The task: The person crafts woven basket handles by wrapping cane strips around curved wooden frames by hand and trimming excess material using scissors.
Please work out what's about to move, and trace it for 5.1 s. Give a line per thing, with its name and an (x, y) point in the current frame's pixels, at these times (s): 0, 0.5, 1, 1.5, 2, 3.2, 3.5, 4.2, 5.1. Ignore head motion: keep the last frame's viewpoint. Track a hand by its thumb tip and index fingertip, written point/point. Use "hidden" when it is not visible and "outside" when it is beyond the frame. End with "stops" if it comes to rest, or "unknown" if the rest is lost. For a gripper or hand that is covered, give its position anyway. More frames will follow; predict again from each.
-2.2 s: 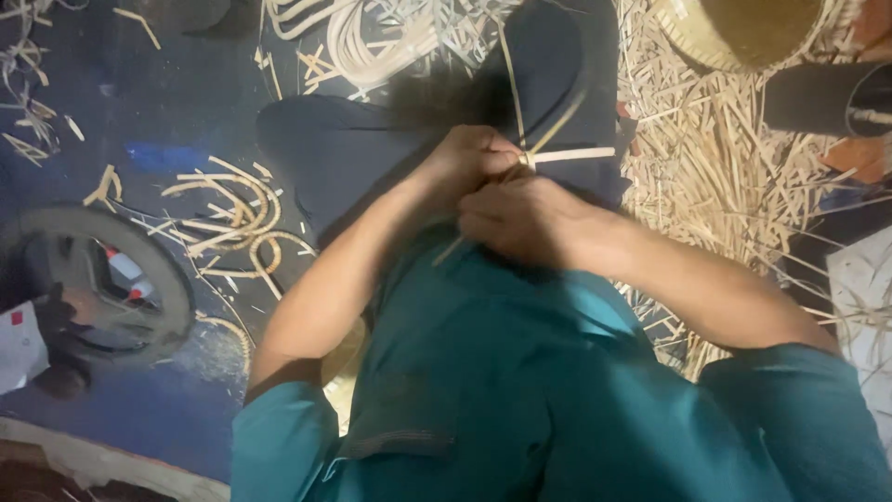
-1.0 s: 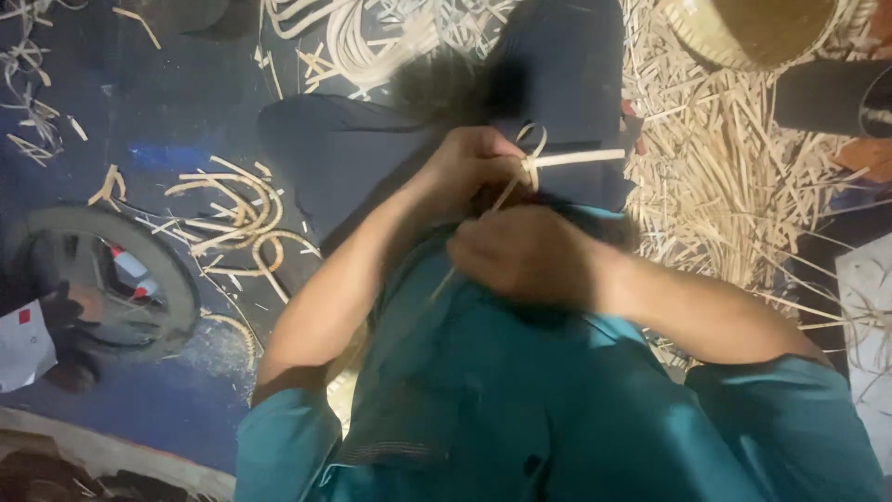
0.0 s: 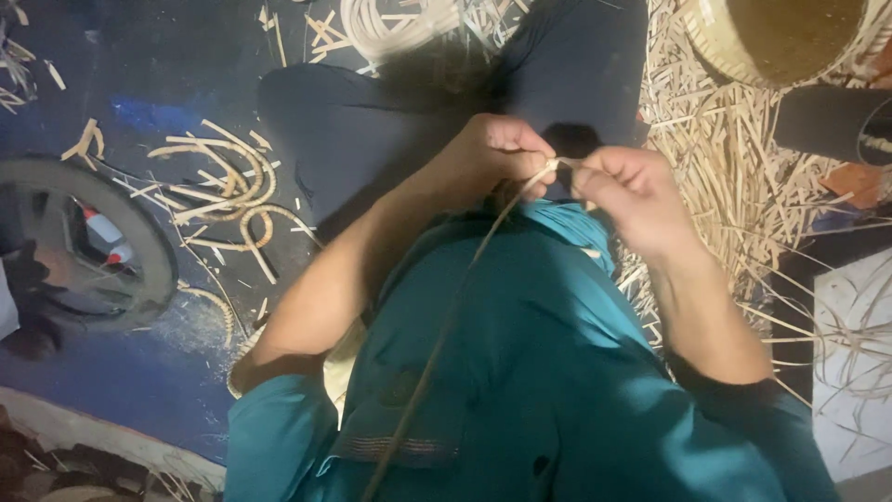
cane-wrapped curved handle: (546, 173) (551, 164) (547, 149) (556, 162) (570, 168) (535, 148) (539, 140) (608, 184) (515, 197)
thin cane strip: (467, 272) (412, 275) (453, 284) (447, 292) (380, 331) (388, 298) (390, 299) (319, 414) (365, 361)
left hand: (541, 162)/(546, 165) (553, 151)/(571, 153) (547, 141)/(562, 128) (552, 157)/(570, 139) (556, 176)/(575, 154) (522, 140)/(539, 135) (529, 131)/(542, 126) (593, 206)/(602, 186) (503, 241)/(533, 237)
right hand: (580, 182)/(576, 194) (593, 188)/(590, 180) (569, 177)/(567, 145) (584, 176)/(574, 161) (594, 186)/(589, 197) (560, 153)/(554, 164) (552, 151)/(540, 157) (612, 196)/(593, 168) (520, 237)/(516, 225)

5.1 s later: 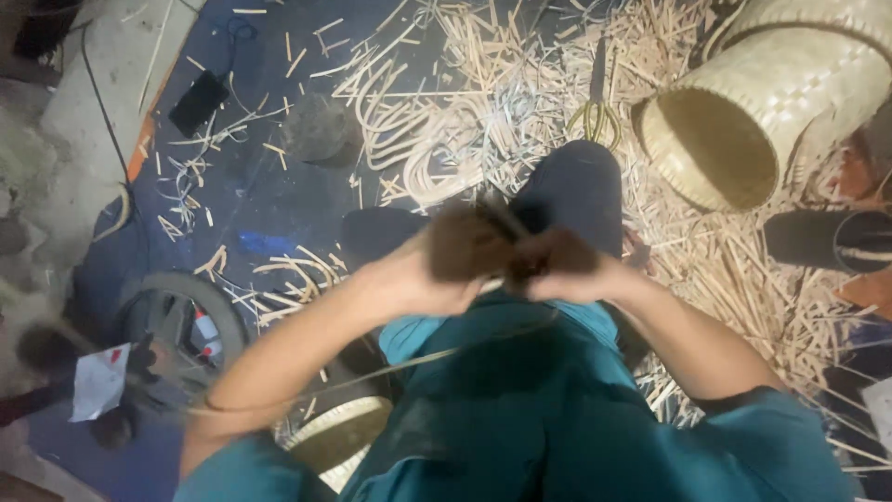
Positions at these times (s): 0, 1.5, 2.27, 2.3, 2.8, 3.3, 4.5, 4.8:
cane-wrapped curved handle: (510, 251) (515, 297) (530, 284) (531, 286) (507, 303) (516, 297) (585, 195) (591, 199)
thin cane strip: (397, 365) (515, 314) (511, 330) (511, 331) (560, 322) (490, 342) (600, 294) (599, 299)
left hand: (497, 269)/(515, 264) (480, 312)/(491, 310) (489, 323)/(502, 320) (489, 322)/(502, 320) (440, 314)/(455, 318) (451, 346)/(468, 327) (567, 212)/(562, 183) (578, 218)/(574, 194)
right hand: (520, 290)/(518, 283) (553, 325)/(541, 304) (530, 338)/(538, 338) (532, 339)/(539, 340) (619, 337)/(631, 340) (510, 356)/(540, 351) (606, 214)/(573, 214) (609, 216)/(578, 221)

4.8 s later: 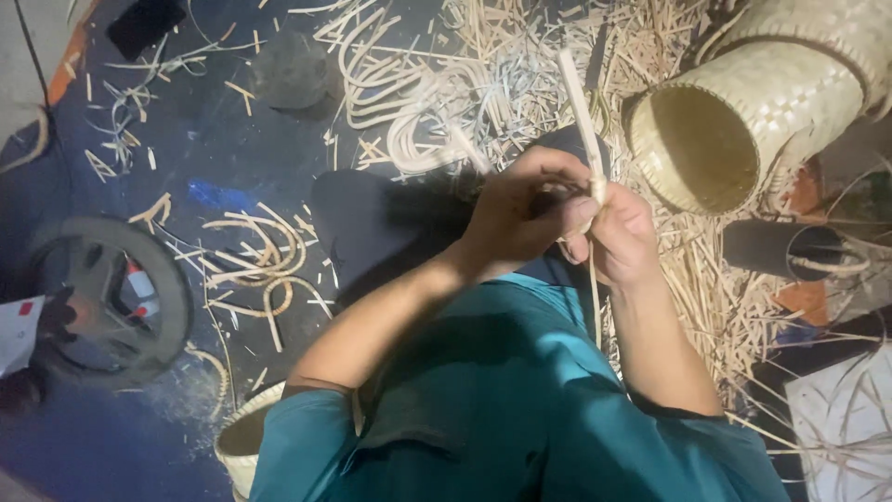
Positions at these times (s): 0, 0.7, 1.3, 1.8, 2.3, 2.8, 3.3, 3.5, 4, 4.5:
cane-wrapped curved handle: (595, 190) (538, 195) (515, 232) (516, 225) (506, 219) (460, 182) (448, 73) (422, 60) (396, 67) (426, 61)
thin cane strip: (595, 293) (570, 294) hidden hidden (515, 229) (548, 215) (494, 100) (488, 71) (476, 70) (509, 84)
gold-handled scissors: (596, 92) (596, 92) (596, 92) (596, 92) (596, 92) (611, 84) (636, 25) (655, 40) (643, 218) (507, 177)
left hand: (584, 209)/(581, 183) (531, 174)/(535, 164) (485, 193)/(485, 204) (485, 179)/(486, 203) (492, 212)/(495, 200) (435, 186)/(432, 173) (405, 120)/(393, 102) (389, 110)/(375, 92) (359, 113)/(362, 98) (418, 116)/(411, 100)
right hand: (609, 208)/(574, 211) (531, 212)/(534, 214) (488, 246)/(501, 250) (489, 239)/(504, 244) (521, 233)/(536, 239) (596, 96)/(602, 105) (618, 46)/(642, 59) (629, 73)/(664, 54) (626, 240)/(655, 239) (503, 223)/(532, 177)

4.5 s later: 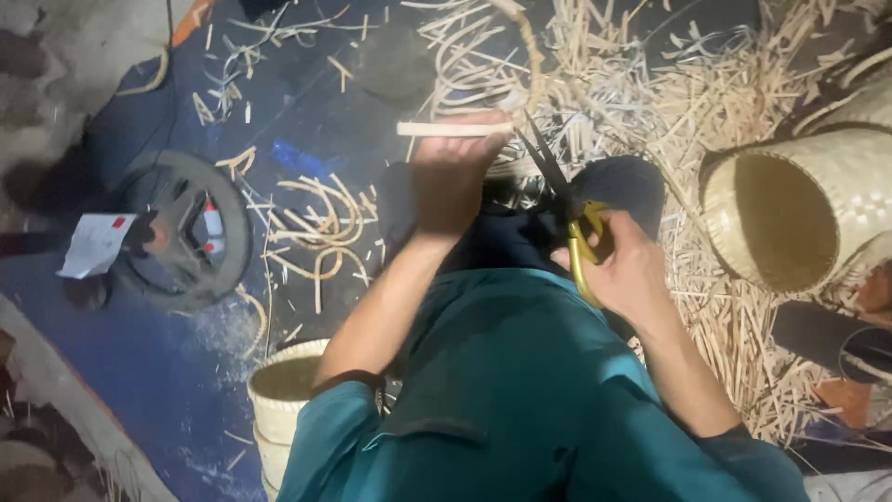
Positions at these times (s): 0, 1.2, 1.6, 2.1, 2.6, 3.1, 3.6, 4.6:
cane-wrapped curved handle: (532, 92) (539, 107) (551, 108) (357, 198) (300, 262) (294, 258) stops
gold-handled scissors: (571, 212) (566, 220) (570, 227) (663, 172) (673, 69) (661, 73) stops
thin cane strip: hidden hidden hidden hidden hidden hidden (606, 38) (537, 240)
left hand: (502, 138)/(498, 120) (501, 153)/(500, 132) (512, 152)/(513, 140) (323, 190)/(316, 185) (278, 259)/(278, 245) (381, 197)/(379, 191) (443, 224)/(444, 216) (493, 187)/(507, 185)
right hand: (555, 255)/(593, 217) (547, 255)/(596, 227) (554, 253)/(595, 238) (652, 182)/(671, 189) (606, 92)/(622, 83) (596, 123)/(605, 120) (548, 86)/(569, 69) (584, 262)/(587, 243)

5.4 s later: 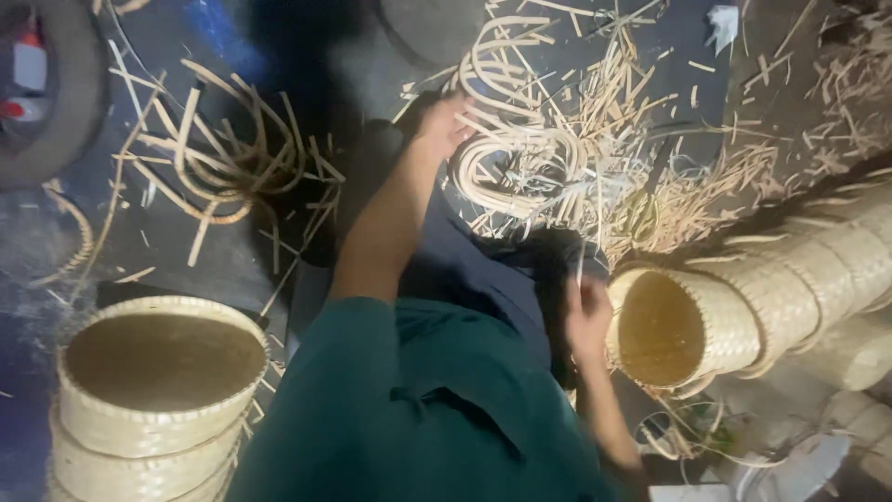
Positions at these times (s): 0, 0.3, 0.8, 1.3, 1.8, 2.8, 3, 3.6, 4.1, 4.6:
thin cane strip: (581, 265) (540, 107) (589, 137) (680, 151) (691, 150) (694, 146) (714, 153) (719, 140) (634, 121) (647, 152)
bare U-shaped wooden frame: (481, 105) (477, 106) (475, 115) (529, 125) (528, 131) (511, 124) (520, 85) (538, 166) (389, 104) (436, 102)
bare U-shaped wooden frame: (481, 77) (487, 80) (487, 90) (551, 118) (552, 128) (536, 112) (547, 74) (559, 165) (420, 91) (459, 99)
bare U-shaped wooden frame: (485, 53) (497, 58) (502, 74) (560, 128) (588, 135) (585, 145) (605, 185) (569, 186) (429, 97) (475, 97)
bare U-shaped wooden frame: hidden hidden hidden (509, 43) (509, 43) (509, 43) (509, 43) (509, 43) (496, 50) (534, 89)
left hand: (464, 89)/(470, 92) (470, 101)/(474, 102) (493, 121)/(497, 117) (554, 158)/(556, 138) (554, 167)/(554, 152) (542, 146)/(540, 136) (540, 107)/(546, 113) (564, 180)/(574, 164) (443, 128)/(441, 126) (480, 140)/(481, 125)
right hand: (573, 281)/(571, 284) (524, 119)/(536, 97) (511, 127)/(507, 121) (552, 178)/(556, 156) (575, 187)/(580, 169) (573, 205)/(578, 191) (601, 237)/(608, 223) (560, 206)/(564, 187) (507, 104)/(511, 89) (522, 138)/(525, 131)

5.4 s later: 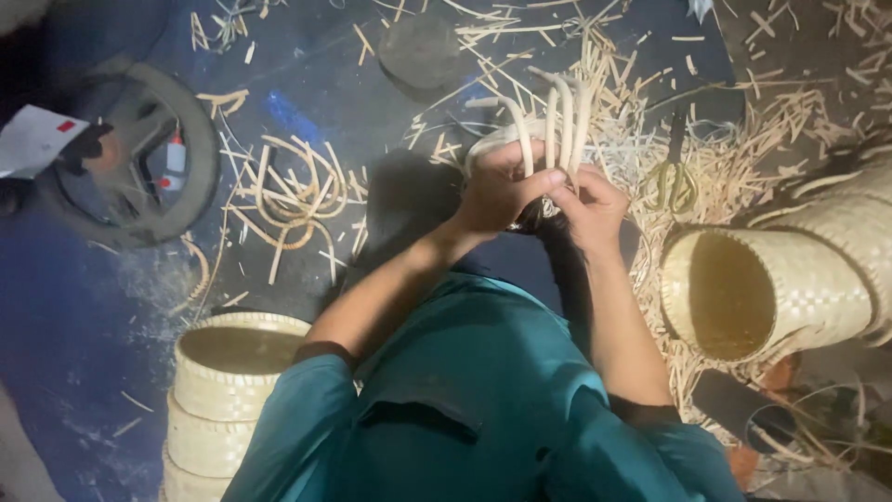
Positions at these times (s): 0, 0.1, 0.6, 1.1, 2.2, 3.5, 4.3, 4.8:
thin cane strip: (669, 100) (669, 96) (646, 103) (617, 103) (653, 254) (613, 244) (551, 254) (561, 283)
bare U-shaped wooden frame: (521, 134) (517, 132) (389, 133) (434, 116) (548, 230) (561, 227) stops
bare U-shaped wooden frame: (551, 128) (545, 126) (423, 103) (453, 83) hidden hidden hidden hidden
bare U-shaped wooden frame: (567, 119) (569, 116) (495, 88) (506, 117) hidden hidden hidden hidden
bare U-shaped wooden frame: (583, 125) (586, 121) (516, 85) (529, 104) hidden hidden hidden hidden
left hand: (557, 175)/(561, 154) (552, 172)/(558, 153) (435, 143)/(438, 147) (457, 121)/(466, 134) (556, 233)/(563, 228) (558, 229)/(564, 223) (556, 226)/(555, 221) (558, 230)/(560, 228)
right hand: (551, 187)/(556, 173) (551, 185)/(556, 173) (511, 146)/(514, 118) (523, 183)/(522, 172) (633, 269)/(628, 258) (631, 263)/(627, 258) (543, 275)/(539, 273) (562, 248)/(555, 254)

